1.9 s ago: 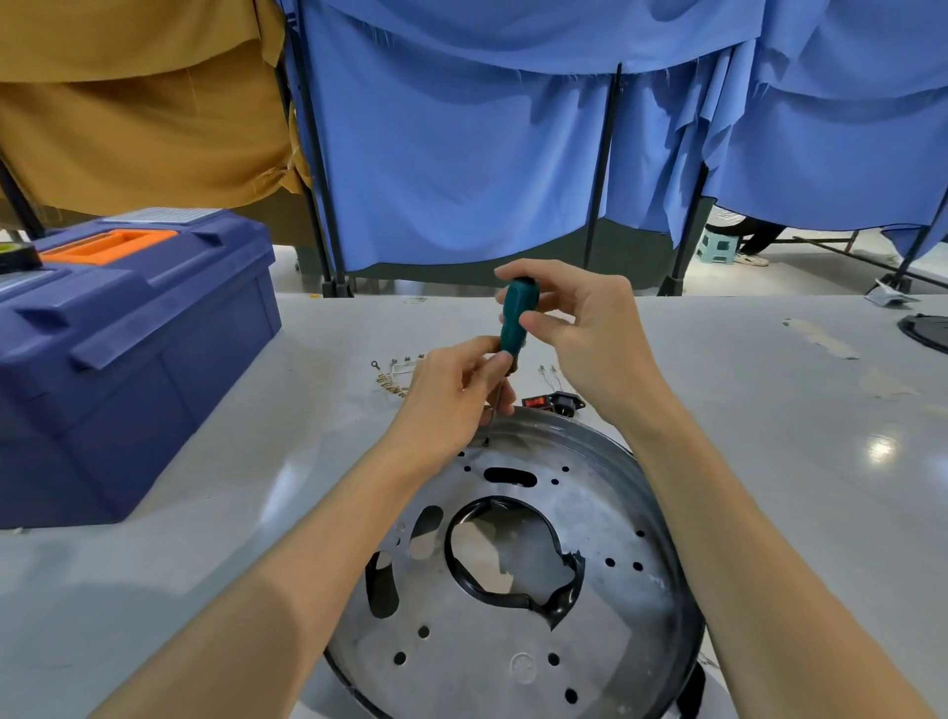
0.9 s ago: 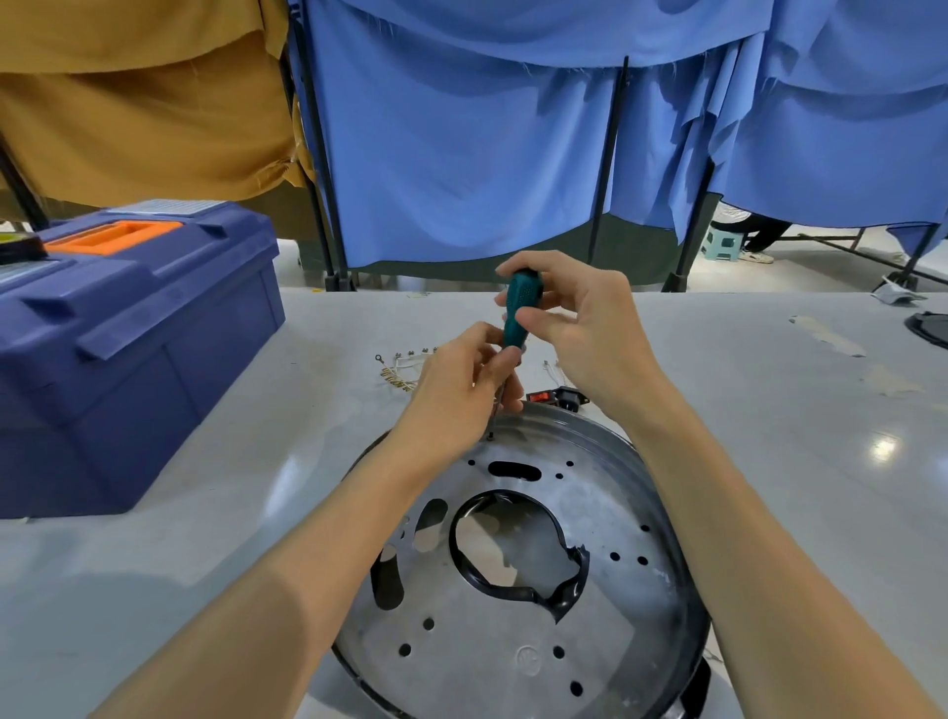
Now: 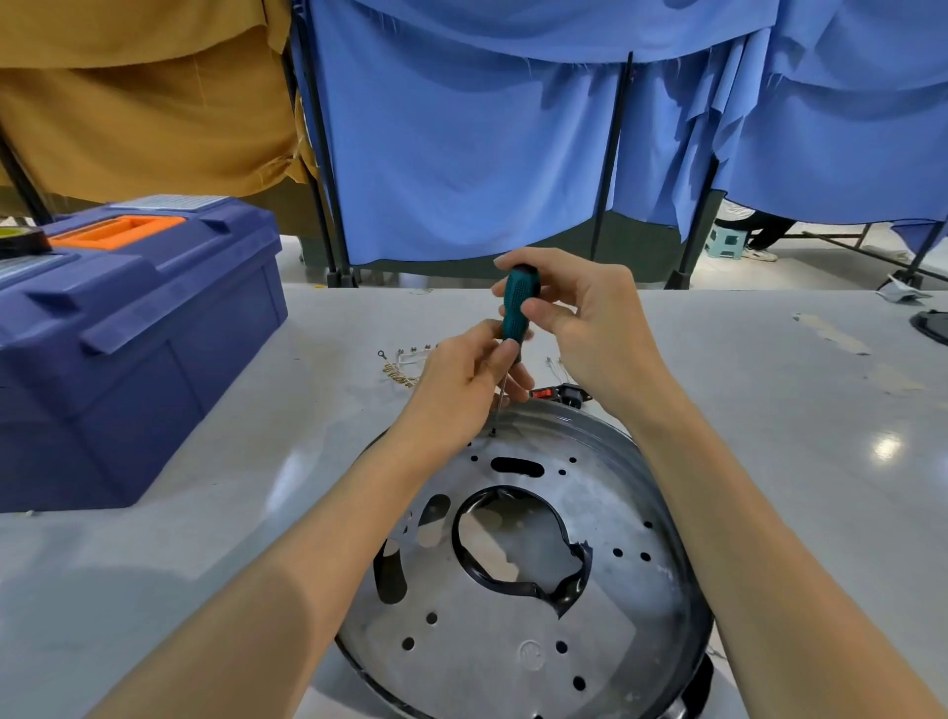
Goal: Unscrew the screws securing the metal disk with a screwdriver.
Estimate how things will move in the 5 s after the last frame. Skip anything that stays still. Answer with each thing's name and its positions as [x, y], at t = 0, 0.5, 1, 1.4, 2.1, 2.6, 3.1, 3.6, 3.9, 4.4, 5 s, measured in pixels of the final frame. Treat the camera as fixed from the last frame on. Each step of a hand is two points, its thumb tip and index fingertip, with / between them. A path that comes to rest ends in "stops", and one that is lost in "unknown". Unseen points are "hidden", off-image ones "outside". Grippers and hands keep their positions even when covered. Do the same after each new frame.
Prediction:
left hand: [507, 340]/[527, 348] [515, 339]/[523, 346] [520, 340]/[517, 345] [531, 350]/[509, 346] [516, 334]/[521, 347] [518, 336]/[521, 339] [508, 336]/[517, 351] [517, 339]/[516, 348] [520, 334]/[518, 346] [515, 336]/[520, 339] [538, 348]/[505, 347]
right hand: [532, 308]/[501, 266] [525, 301]/[501, 259] [498, 307]/[492, 264] [499, 304]/[487, 267] [509, 306]/[504, 248] [518, 303]/[501, 253] [525, 308]/[503, 253] [516, 300]/[498, 254] [519, 300]/[504, 238] [522, 301]/[511, 255] [489, 301]/[487, 259]

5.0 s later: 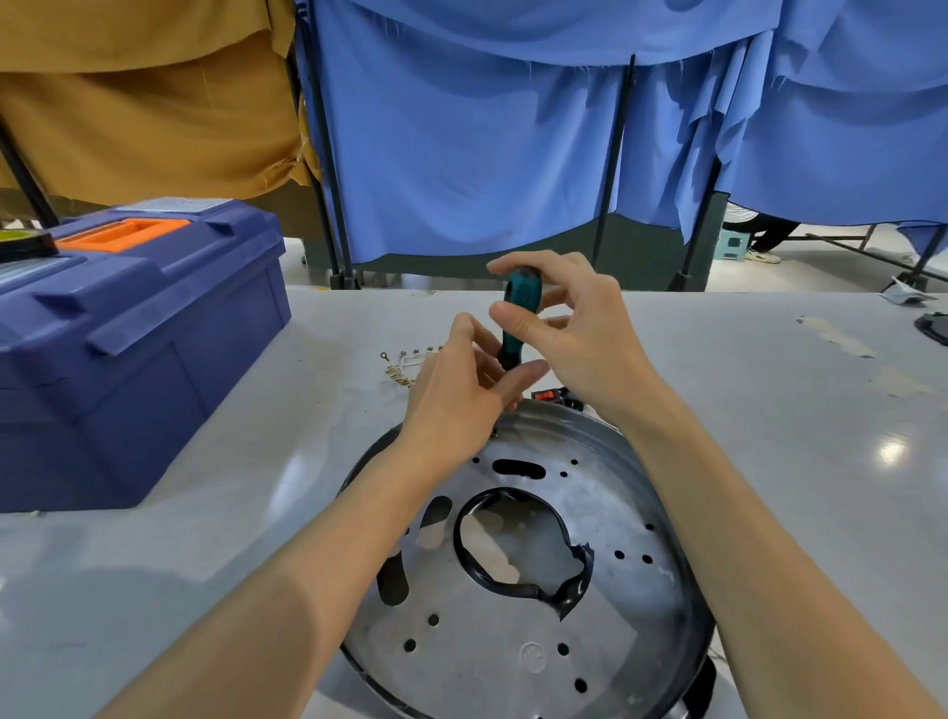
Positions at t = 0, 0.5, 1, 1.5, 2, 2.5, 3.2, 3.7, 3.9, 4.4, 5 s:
left hand: [541, 350]/[507, 349] [528, 338]/[521, 350] [521, 338]/[522, 346] [526, 343]/[513, 344] [504, 337]/[519, 346] [523, 342]/[514, 341] [517, 341]/[518, 343] [532, 351]/[511, 336] [510, 344]/[518, 347] [536, 351]/[504, 339] [513, 344]/[515, 347]
right hand: [492, 303]/[490, 262] [513, 305]/[508, 245] [525, 303]/[504, 256] [501, 307]/[498, 255] [527, 306]/[515, 248] [504, 309]/[494, 255] [502, 311]/[495, 257] [504, 303]/[504, 241] [512, 305]/[504, 259] [500, 309]/[494, 243] [509, 303]/[496, 255]

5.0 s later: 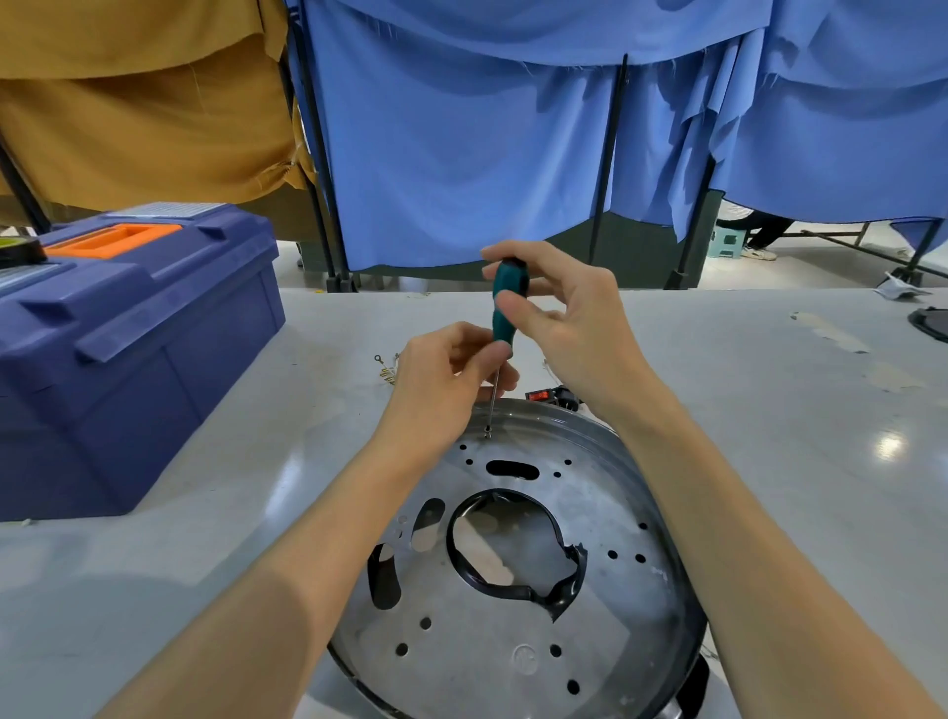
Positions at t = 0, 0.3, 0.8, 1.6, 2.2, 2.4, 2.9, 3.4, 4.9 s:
teal-handled screwdriver: [504, 323] [505, 322] [501, 324] [503, 325] [504, 323] [502, 324] [499, 325] [504, 323] [595, 219]
left hand: [504, 344]/[506, 347] [495, 335]/[516, 343] [512, 344]/[502, 343] [511, 353]/[498, 341] [488, 342]/[512, 341] [508, 357]/[496, 340] [518, 357]/[509, 343] [505, 348]/[513, 346] [475, 382]/[491, 372]
right hand: [499, 304]/[484, 256] [507, 308]/[496, 253] [488, 308]/[480, 253] [491, 311]/[481, 258] [515, 310]/[493, 257] [489, 310]/[479, 244] [497, 315]/[482, 251] [502, 309]/[493, 263] [577, 252]/[534, 252]

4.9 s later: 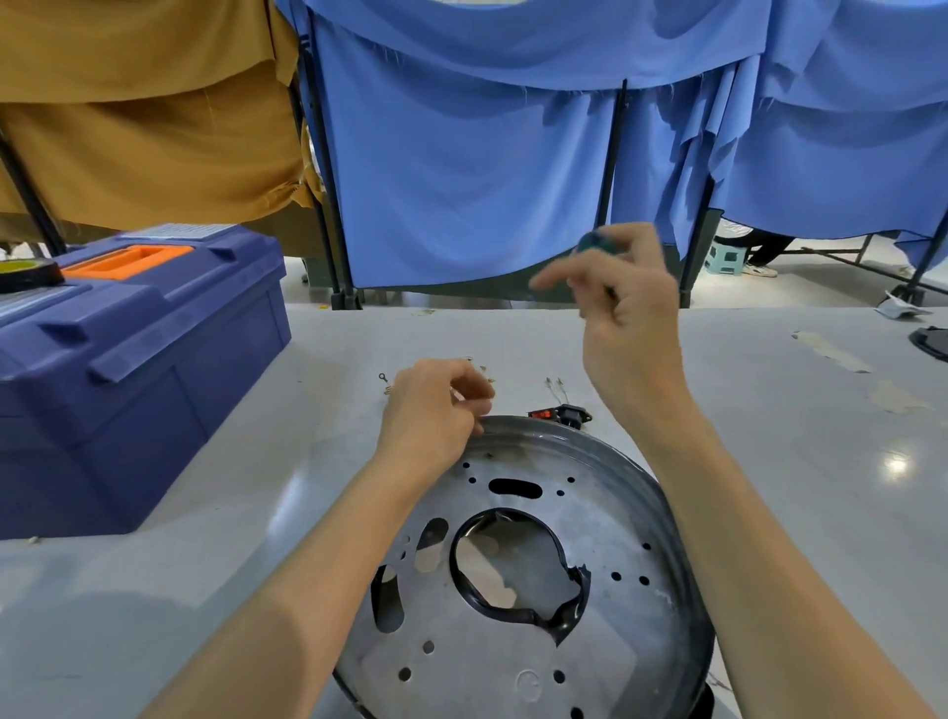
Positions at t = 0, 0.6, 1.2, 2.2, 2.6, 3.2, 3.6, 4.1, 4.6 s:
teal-handled screwdriver: [595, 246] [537, 395] hidden hidden hidden hidden hidden [571, 370] [777, 514]
long metal screw: hidden hidden hidden hidden hidden hidden hidden [530, 402] [614, 449]
left hand: [478, 402]/[494, 394] [484, 414]/[500, 413] [483, 455]/[503, 435] [474, 446]/[504, 425] [482, 444]/[508, 424] [465, 434]/[490, 432] [468, 425]/[473, 424] [531, 373]/[499, 386] [495, 436]/[468, 433]
right hand: [578, 277]/[537, 277] [528, 437]/[508, 425] [536, 482]/[526, 456] [540, 472]/[535, 464] [536, 467]/[527, 459] [532, 466]/[523, 460] [530, 461]/[523, 457] [532, 414]/[538, 415] [624, 460]/[630, 445]

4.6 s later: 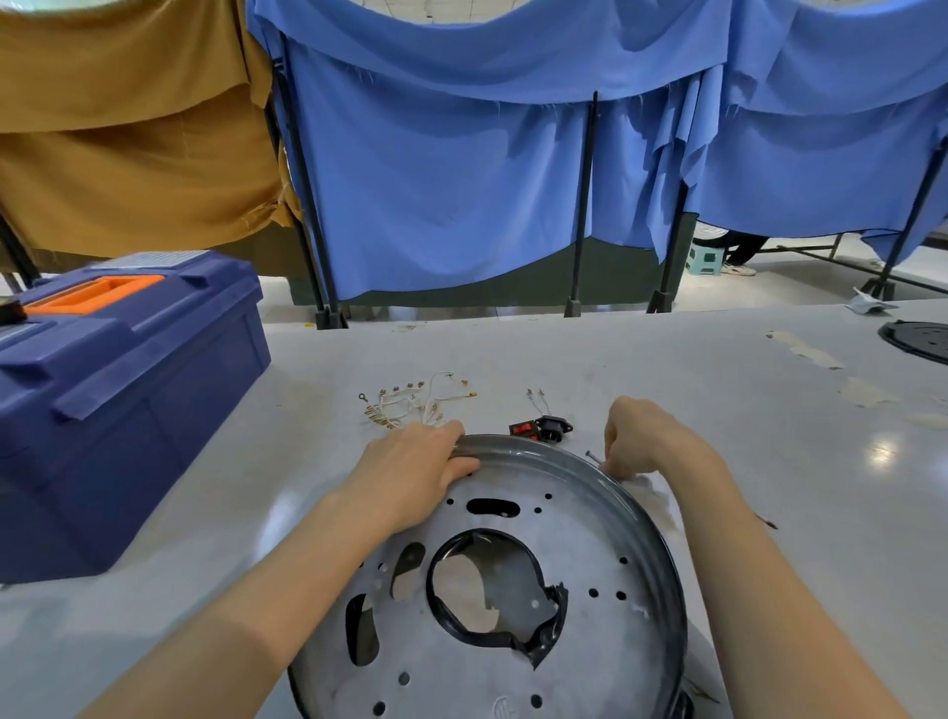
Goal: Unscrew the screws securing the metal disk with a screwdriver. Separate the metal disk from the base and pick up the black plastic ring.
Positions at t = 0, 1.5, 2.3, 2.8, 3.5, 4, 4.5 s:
teal-handled screwdriver: [755, 516] [680, 428] [594, 445] [596, 453] [612, 475] [610, 489] [626, 481]
perforated metal disk: [490, 600] [480, 456] [407, 397] [301, 413] [311, 425] stops
left hand: [475, 453]/[449, 451] [388, 360]/[343, 337] [309, 440]/[319, 445] [229, 461]/[239, 472] [276, 458]/[265, 477] [304, 416]/[308, 435] [405, 468]/[394, 438]
right hand: [606, 468]/[611, 454] [595, 386]/[622, 417] [507, 388]/[549, 426] [492, 426]/[520, 454] [526, 491]/[537, 480] [541, 486]/[555, 491] [551, 464]/[568, 481]

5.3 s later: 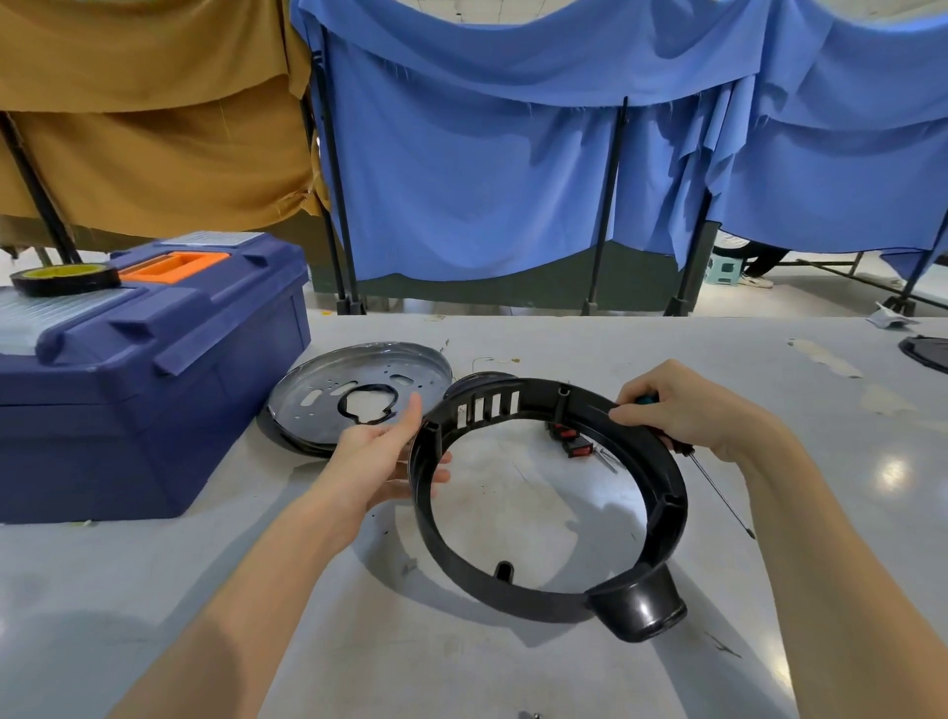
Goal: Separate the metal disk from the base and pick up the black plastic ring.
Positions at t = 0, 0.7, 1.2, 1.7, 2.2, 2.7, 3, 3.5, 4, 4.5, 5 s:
teal-handled screwdriver: [681, 446] [668, 438] [725, 541] [673, 491] [633, 452] [550, 640] [540, 657] [623, 453] [607, 459] [451, 566] [560, 486]
black plastic ring: [548, 501] [483, 458] [451, 442] [444, 443] [431, 442] [422, 446] [422, 448] [413, 437] [412, 436] [400, 430] [402, 428]
left hand: [425, 397]/[440, 443] [382, 435]/[390, 444] [362, 438]/[369, 447] [352, 442]/[361, 452] [342, 448]/[350, 455] [336, 451]/[344, 455] [335, 452]/[341, 454] [327, 452]/[335, 454] stops
right hand: [611, 414]/[623, 436] [587, 397]/[595, 420] [646, 613]/[662, 571] [601, 486]/[637, 478] [606, 456]/[574, 432] outside/[523, 683] outside/[531, 702] [613, 477]/[619, 472] [581, 473]/[602, 471] [416, 557]/[399, 537] [555, 477]/[550, 474]

